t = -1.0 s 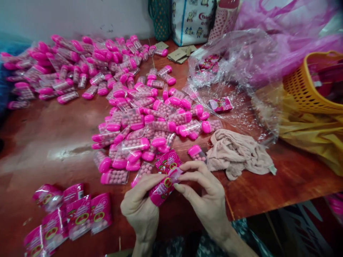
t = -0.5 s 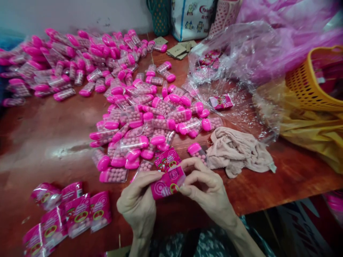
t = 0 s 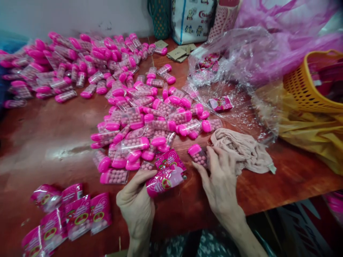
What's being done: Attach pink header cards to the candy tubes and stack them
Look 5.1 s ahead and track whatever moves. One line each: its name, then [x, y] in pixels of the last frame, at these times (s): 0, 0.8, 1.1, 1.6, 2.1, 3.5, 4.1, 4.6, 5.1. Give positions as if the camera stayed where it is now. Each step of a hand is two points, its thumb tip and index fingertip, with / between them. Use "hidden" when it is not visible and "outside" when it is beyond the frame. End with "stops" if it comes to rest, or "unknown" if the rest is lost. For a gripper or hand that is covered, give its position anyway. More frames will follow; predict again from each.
pink printed label sleeve: [165, 182] [167, 187] [169, 187] [167, 185] [165, 167] [158, 167] [177, 161] [183, 159] [182, 160]
clear candy tube with pink cap: [198, 156] [198, 183] [197, 185] [193, 184] [189, 180] [178, 180] [180, 182] [181, 180] [180, 178]
left hand: [155, 175]/[151, 172] [159, 178]/[157, 175] [163, 179]/[161, 174] [147, 174]/[159, 164] [176, 175]/[172, 171] [171, 171]/[182, 163] [188, 185]/[190, 187] [191, 187]/[191, 190] [191, 186]/[191, 184]
right hand: [198, 163]/[202, 152] [197, 180]/[193, 177] [197, 181]/[193, 178] [192, 182]/[188, 179] [185, 182]/[185, 180] [176, 182]/[177, 187] [186, 172]/[183, 170] [183, 172]/[182, 180] [186, 173]/[178, 179]

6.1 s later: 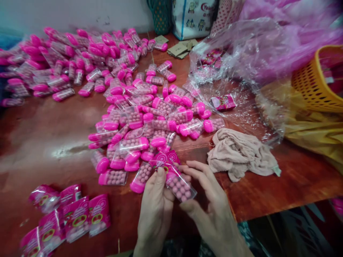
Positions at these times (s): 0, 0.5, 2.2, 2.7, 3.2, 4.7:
pink printed label sleeve: [163, 163] [168, 165] [171, 162] [201, 167] [196, 170] [160, 158]
clear candy tube with pink cap: [179, 185] [178, 184] [178, 178] [190, 182] [184, 184] [165, 175]
left hand: [167, 168]/[177, 168] [174, 176]/[175, 182] [171, 183]/[170, 173] [187, 187]/[192, 185] [188, 187]/[188, 174] [162, 173]/[165, 169]
right hand: [178, 197]/[180, 172] [174, 196]/[175, 205] [173, 187]/[173, 198] [190, 172]/[189, 183] [181, 178]/[183, 185] [166, 187]/[165, 193]

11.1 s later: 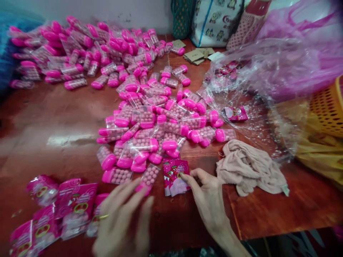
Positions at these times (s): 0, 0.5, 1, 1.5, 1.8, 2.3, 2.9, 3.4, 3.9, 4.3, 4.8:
pink printed label sleeve: hidden hidden [193, 170] [190, 176] [191, 176] [215, 170] [291, 180] [257, 188] [229, 190] [219, 189] [213, 180]
stack of flat pink label sleeves: [176, 176] [181, 172] [179, 174] [179, 173] [179, 174] [188, 179] stops
crumpled beige cloth: [250, 168] [250, 168] [250, 168] [250, 168] [250, 168] [250, 168] [246, 162] [293, 175] [265, 171] [270, 176] [268, 175]
left hand: [143, 202]/[140, 187] [180, 187]/[182, 180] [180, 189]/[183, 182] [180, 179]/[181, 176] [181, 180]/[181, 177] [176, 183]/[179, 180] [227, 163]/[226, 164] [245, 181]/[243, 188] [239, 188]/[229, 186] [226, 184]/[215, 180] [223, 183]/[215, 177]
right hand: [184, 174]/[189, 186] [201, 169]/[195, 177] [201, 169]/[196, 181] [202, 178]/[196, 184] [200, 174]/[195, 184] [216, 172]/[210, 168] [292, 187]/[286, 175] [266, 195]/[270, 166] [246, 173]/[249, 160] [265, 182]/[251, 168] [227, 191]/[223, 212]

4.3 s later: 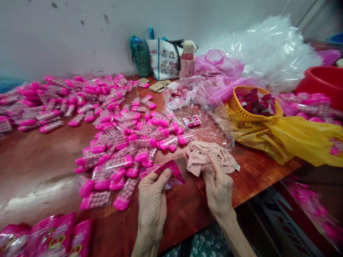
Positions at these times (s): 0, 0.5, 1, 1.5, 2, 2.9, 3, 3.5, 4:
pink printed label sleeve: [170, 175] [169, 172] [169, 175] [163, 176] [163, 178] [138, 179] [135, 176] [122, 177] [135, 176]
clear candy tube with pink cap: [168, 143] [168, 143] [168, 143] [168, 143] [168, 143] [168, 143] [168, 143] [165, 143] [164, 172]
left hand: [173, 169]/[168, 170] [174, 171]/[171, 168] [168, 173]/[167, 170] [170, 173]/[164, 172] [167, 181]/[161, 183] [138, 174]/[134, 172] [133, 175]/[130, 171] [124, 174]/[128, 169] [130, 174]/[130, 168]
right hand: [206, 162]/[201, 157] [180, 176]/[181, 193] [171, 180]/[174, 193] [173, 180]/[170, 188] [174, 178]/[171, 191] [173, 160]/[171, 165] [171, 145]/[169, 145] [170, 146]/[171, 145] [157, 174]/[166, 173]

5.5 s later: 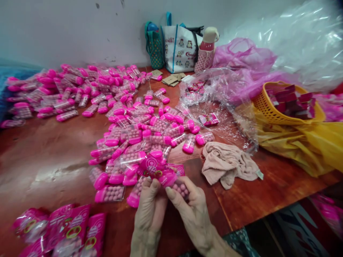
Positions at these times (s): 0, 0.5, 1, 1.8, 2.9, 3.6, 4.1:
pink printed label sleeve: [153, 168] [159, 169] [159, 183] [160, 184] [157, 172] [158, 165] [160, 160]
clear candy tube with pink cap: [176, 186] [181, 185] [184, 190] [182, 187] [178, 189] [168, 181] [168, 175]
left hand: [159, 176]/[158, 172] [168, 180]/[164, 178] [146, 177]/[146, 166] [133, 171]/[147, 168] [172, 182]/[170, 176] [158, 176]/[165, 184] [171, 178]/[172, 177]
right hand: [168, 190]/[168, 189] [173, 190]/[177, 170] [176, 198]/[172, 181] [180, 192]/[174, 178] [170, 194]/[170, 195] [172, 187]/[168, 199] [171, 183]/[165, 190]

